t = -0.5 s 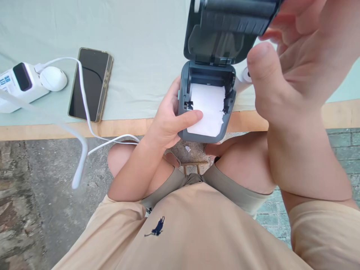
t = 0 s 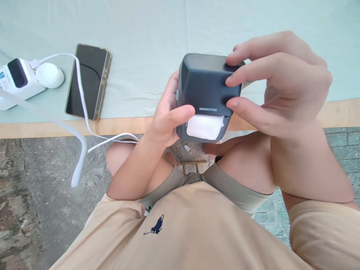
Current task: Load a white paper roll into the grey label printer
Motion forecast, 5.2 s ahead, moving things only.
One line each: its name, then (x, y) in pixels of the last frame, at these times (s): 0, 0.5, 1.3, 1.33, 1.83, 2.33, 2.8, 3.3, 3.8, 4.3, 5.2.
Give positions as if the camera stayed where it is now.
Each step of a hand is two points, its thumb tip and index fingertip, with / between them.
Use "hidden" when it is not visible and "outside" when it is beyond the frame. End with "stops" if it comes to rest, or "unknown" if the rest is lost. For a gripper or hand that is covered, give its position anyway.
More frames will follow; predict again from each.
white paper roll: (205, 125) (205, 123) (201, 110) (204, 97) (212, 94) (340, 24) (283, 55) (289, 49) stops
white paper roll: (248, 76) (248, 76) (248, 76) (248, 76) (248, 76) (248, 76) (248, 76) (240, 76) (226, 78) (210, 81) (216, 81)
left hand: (199, 100)/(198, 70) (192, 87)/(203, 74) (175, 76)/(202, 69) (177, 76)/(202, 67) (194, 88)/(198, 63) (186, 83)/(197, 62) (189, 81)/(202, 58) (184, 79)/(197, 55) (186, 84)/(192, 58) (191, 88)/(191, 62) (193, 88)/(193, 62)
right hand: (228, 108)/(229, 87) (220, 109)/(221, 90) (232, 91)/(235, 66) (244, 77)/(244, 59) (218, 95)/(215, 82) (346, 13)/outside (271, 72)/(290, 30) (231, 91)/(234, 61) unknown

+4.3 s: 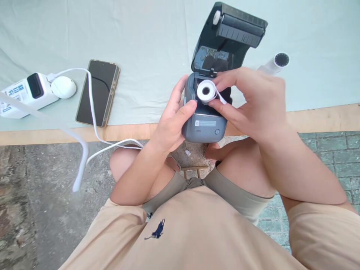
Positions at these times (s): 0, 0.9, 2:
white paper roll: (209, 92) (215, 91) (206, 121)
left hand: (193, 98)/(193, 75) (195, 98)/(194, 75) (207, 118)/(190, 74)
right hand: (215, 102)/(221, 92) (223, 98)/(224, 90) (222, 110)/(217, 95)

